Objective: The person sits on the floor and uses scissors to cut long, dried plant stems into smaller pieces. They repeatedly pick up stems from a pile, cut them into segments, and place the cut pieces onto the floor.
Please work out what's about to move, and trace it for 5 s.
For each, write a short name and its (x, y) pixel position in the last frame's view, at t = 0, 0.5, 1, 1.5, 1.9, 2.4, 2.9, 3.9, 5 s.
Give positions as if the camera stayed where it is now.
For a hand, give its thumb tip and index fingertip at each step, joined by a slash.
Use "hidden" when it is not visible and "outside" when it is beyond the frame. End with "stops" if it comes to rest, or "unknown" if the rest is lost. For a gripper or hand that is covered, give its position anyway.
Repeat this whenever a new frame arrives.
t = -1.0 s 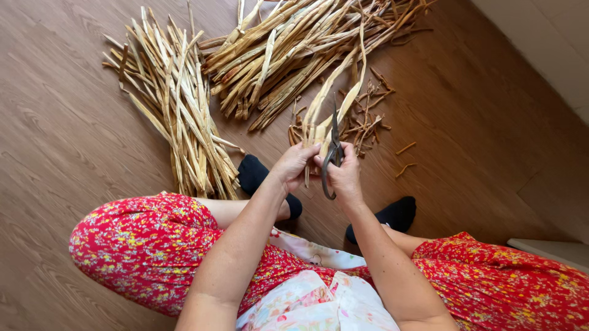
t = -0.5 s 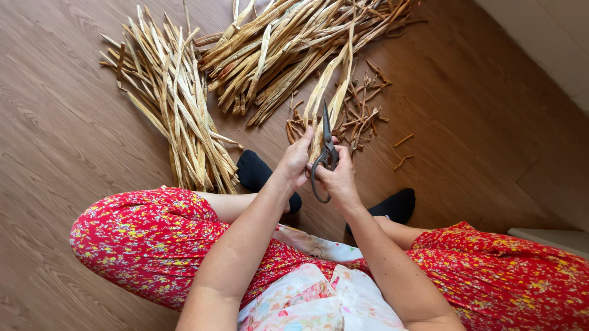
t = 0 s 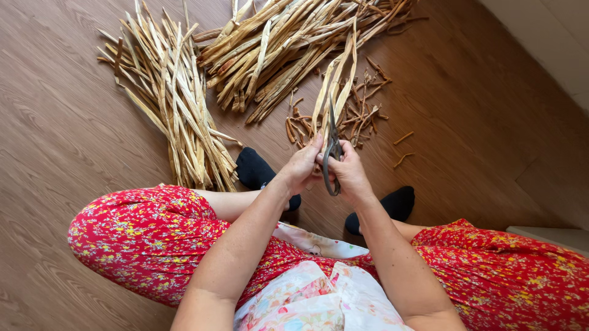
large metal scissors: (332, 147) (353, 154) (377, 150) (365, 164) (363, 164) (361, 162) (358, 160) (361, 161) (455, 155)
small bunch of long dried plant stems: (336, 97) (339, 107) (313, 138) (306, 136) (309, 145) (308, 147) (306, 145) (307, 150) (355, 166)
left hand: (317, 134)/(332, 151) (311, 148)/(330, 113) (319, 142)/(324, 140) (306, 129)/(313, 132) (313, 142)/(318, 149) (312, 142)/(307, 154) (309, 141)/(307, 151) (311, 149)/(306, 159) (347, 169)/(375, 168)
right hand: (321, 155)/(330, 148) (339, 166)/(340, 158) (360, 153)/(358, 142) (347, 171)/(353, 147) (347, 174)/(351, 148) (345, 173)/(350, 159) (343, 174)/(351, 159) (346, 174)/(352, 163) (399, 166)/(420, 145)

